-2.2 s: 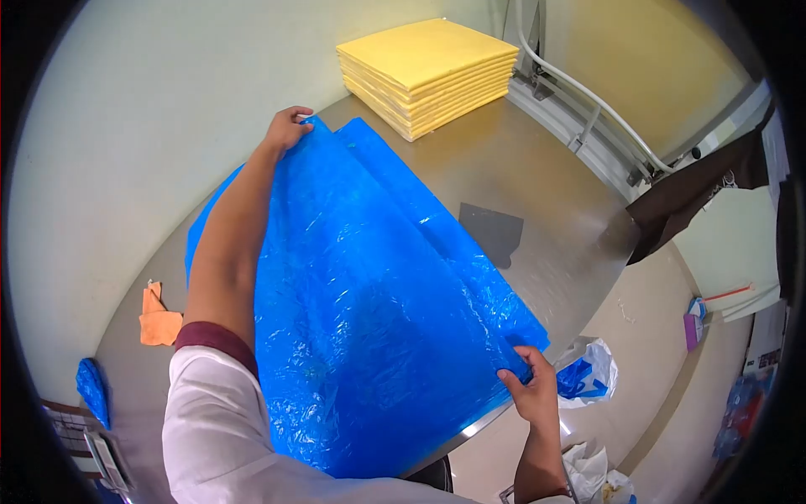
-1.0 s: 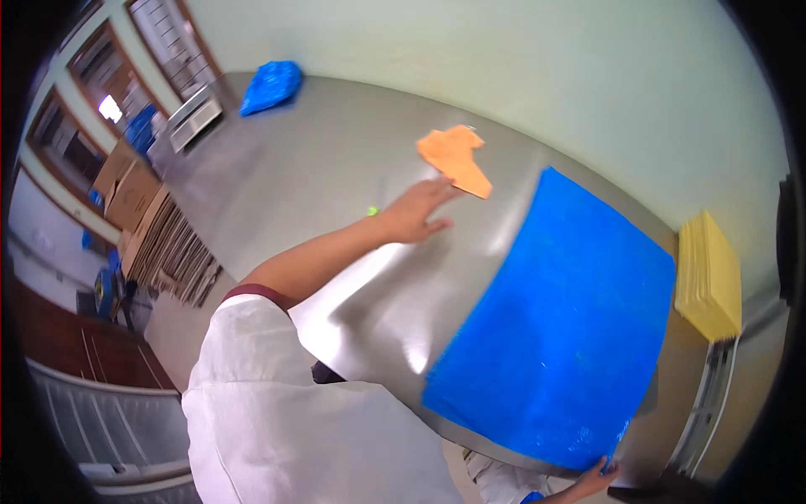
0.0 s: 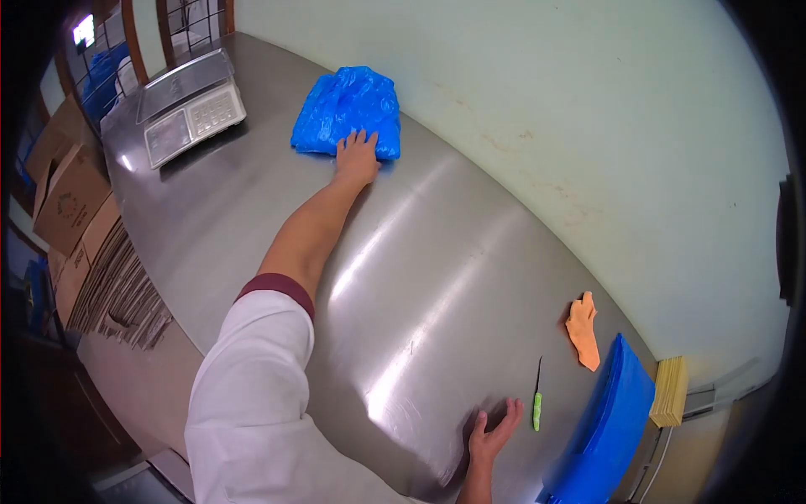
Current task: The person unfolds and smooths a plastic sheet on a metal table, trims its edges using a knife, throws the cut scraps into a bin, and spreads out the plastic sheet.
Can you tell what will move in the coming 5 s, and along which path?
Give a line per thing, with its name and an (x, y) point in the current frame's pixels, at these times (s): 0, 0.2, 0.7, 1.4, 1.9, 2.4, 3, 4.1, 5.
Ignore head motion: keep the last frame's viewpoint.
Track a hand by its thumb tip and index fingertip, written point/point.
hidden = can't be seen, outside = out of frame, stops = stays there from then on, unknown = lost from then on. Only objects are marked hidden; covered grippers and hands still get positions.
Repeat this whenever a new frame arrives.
bundle of blue plastic sheets: (349, 113) (352, 125) (342, 229) (330, 296) (355, 217) (314, 291) (358, 318) (337, 279) (325, 289)
left hand: (378, 155)/(375, 136) (355, 178)/(359, 176) (328, 262)/(336, 223) (214, 264)/(220, 255) (228, 177)/(242, 156) (190, 238)/(216, 230) (257, 359)/(272, 330) (216, 305)/(242, 301) (276, 306)/(280, 271)
right hand: (484, 414)/(511, 401) (488, 411)/(515, 400) (470, 418)/(495, 410) (405, 446)/(443, 436) (484, 335)/(505, 317) (419, 368)/(433, 362) (376, 385)/(401, 371) (224, 288)/(234, 283) (396, 409)/(400, 400)

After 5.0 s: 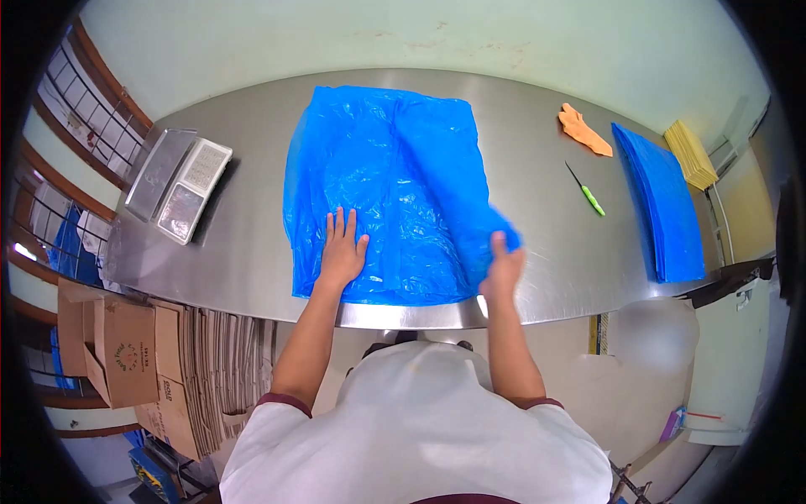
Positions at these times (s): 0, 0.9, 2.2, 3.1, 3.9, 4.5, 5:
bundle of blue plastic sheets: (390, 195) (422, 196) (375, 175) (371, 169) (319, 159) stops
crinkled blue plastic sheet: hidden hidden hidden (380, 167) (353, 191) (443, 252) (481, 281)
left hand: (364, 238)/(350, 212) (358, 235)/(350, 211) (498, 209)/(502, 183) (462, 221)/(459, 212) (498, 238)/(500, 225) (394, 341)/(400, 315) (462, 362)/(461, 344)
right hand: (498, 231)/(496, 229) (423, 240)/(426, 241) (457, 262)/(474, 237) (473, 243)/(466, 251) (443, 263)/(446, 238) (554, 308)/(565, 301) (481, 417)/(484, 404)

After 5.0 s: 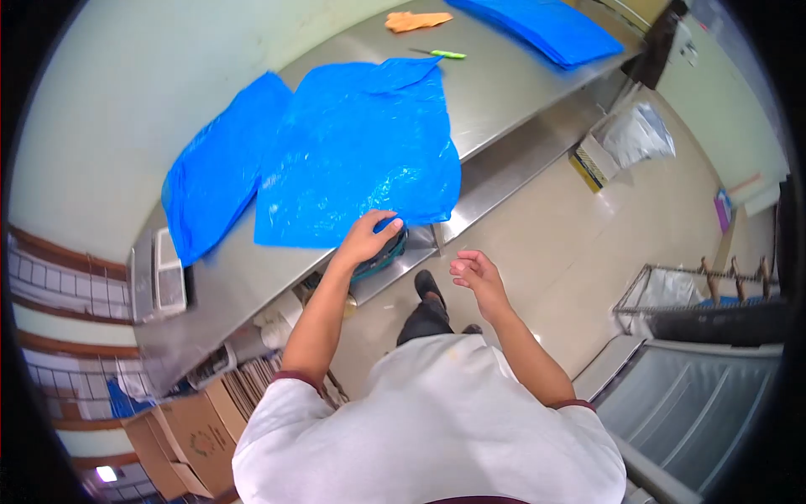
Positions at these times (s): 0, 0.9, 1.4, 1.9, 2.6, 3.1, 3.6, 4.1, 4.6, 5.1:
crinkled blue plastic sheet: (359, 154) (509, 268) (607, 352) (645, 315) (683, 271) (716, 235) (728, 218) (726, 207) (719, 221) (703, 229)
left hand: (399, 226)/(394, 216) (543, 229)/(557, 226) (651, 275)/(660, 277) (671, 271)/(679, 269) (703, 237)/(702, 235) (730, 215)/(731, 211) (736, 196)/(737, 194) (733, 189)/(737, 188) (727, 219)/(723, 222) (714, 218)/(711, 219)
right hand: (458, 265)/(458, 255) (590, 296)/(594, 295) (642, 352)/(656, 348) (671, 300)/(681, 293) (704, 277)/(707, 274) (738, 246)/(734, 242) (741, 233)/(745, 238) (744, 228)/(742, 230) (733, 228)/(730, 231) (710, 242)/(711, 238)

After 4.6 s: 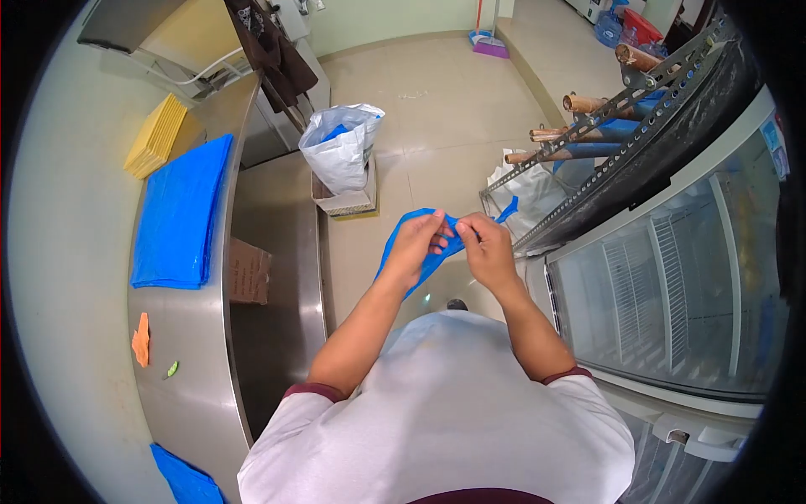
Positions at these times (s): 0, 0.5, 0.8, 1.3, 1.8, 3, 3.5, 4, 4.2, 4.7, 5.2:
crinkled blue plastic sheet: (431, 249) (432, 260) (422, 257) (437, 260) (422, 268) (349, 42) (346, 91) (390, 274) (312, 133) (408, 322) (392, 312)
left hand: (444, 216)/(443, 224) (431, 228)/(428, 235) (408, 225)/(402, 232) (443, 227)/(440, 222) (420, 265)/(393, 245) (232, 85)/(223, 95) (236, 141)/(225, 140) (286, 240)/(287, 244) (152, 185)/(161, 191) (330, 339)/(330, 333) (318, 345)/(312, 342)
right hand: (460, 225)/(461, 228) (463, 243)/(459, 236) (455, 239)/(453, 237) (433, 254)/(447, 225) (470, 250)/(471, 245) outside (431, 26)/(431, 27) (448, 175)/(456, 176) (469, 34)/(464, 27) (478, 264)/(477, 264) (465, 253)/(461, 248)

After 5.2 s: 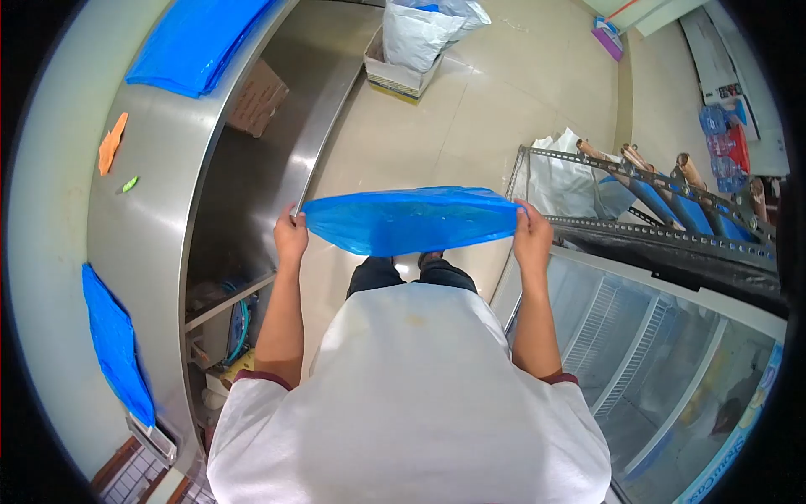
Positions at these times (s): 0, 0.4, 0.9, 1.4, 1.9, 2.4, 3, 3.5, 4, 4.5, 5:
crinkled blue plastic sheet: (409, 220) (508, 209) (393, 212) (328, 203) (324, 202) (337, 212) (350, 208) (352, 199) (356, 188) (335, 179) (179, 270)
left hand: (304, 213)/(299, 206) (445, 228)/(436, 220) (227, 171)/(226, 180) (156, 234)/(163, 231) (193, 247)/(198, 247) (194, 253)/(196, 250) (207, 244)/(202, 235) (205, 245)/(200, 236) (197, 234)/(196, 231) (161, 252)/(159, 250) (135, 398)/(132, 394)
right hand: (521, 210)/(518, 201) (453, 216)/(457, 194) (518, 192)/(516, 179) (502, 152)/(504, 145) (555, 144)/(553, 141) (578, 139)/(576, 136) (581, 127)/(578, 127) (593, 132)/(590, 127) (590, 133)/(589, 129) (572, 72)/(569, 71) outside

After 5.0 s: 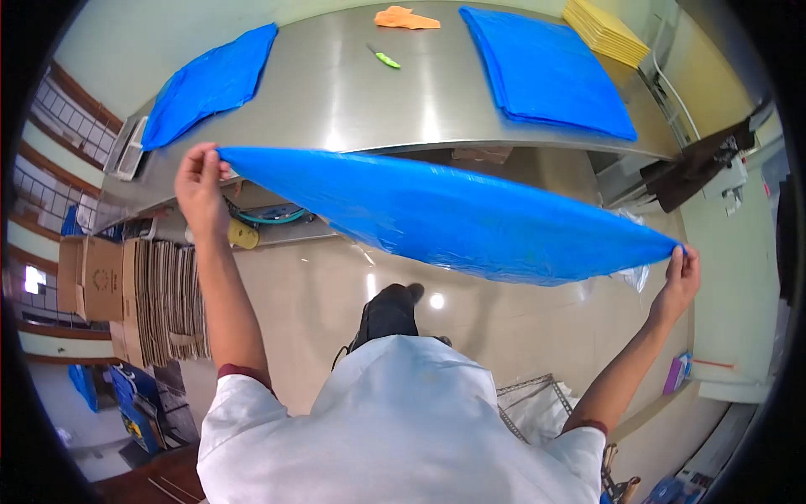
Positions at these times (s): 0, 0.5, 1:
crinkled blue plastic sheet: (453, 217) (327, 125) (332, 95)
green-handled knife: (384, 58) (384, 58) (403, 26)
left hand: (212, 151)/(214, 144) (184, 116)/(187, 115) (220, 86)/(220, 86)
right hand: (678, 250)/(678, 246) (453, 41)/(454, 48) (421, 21)/(422, 26)

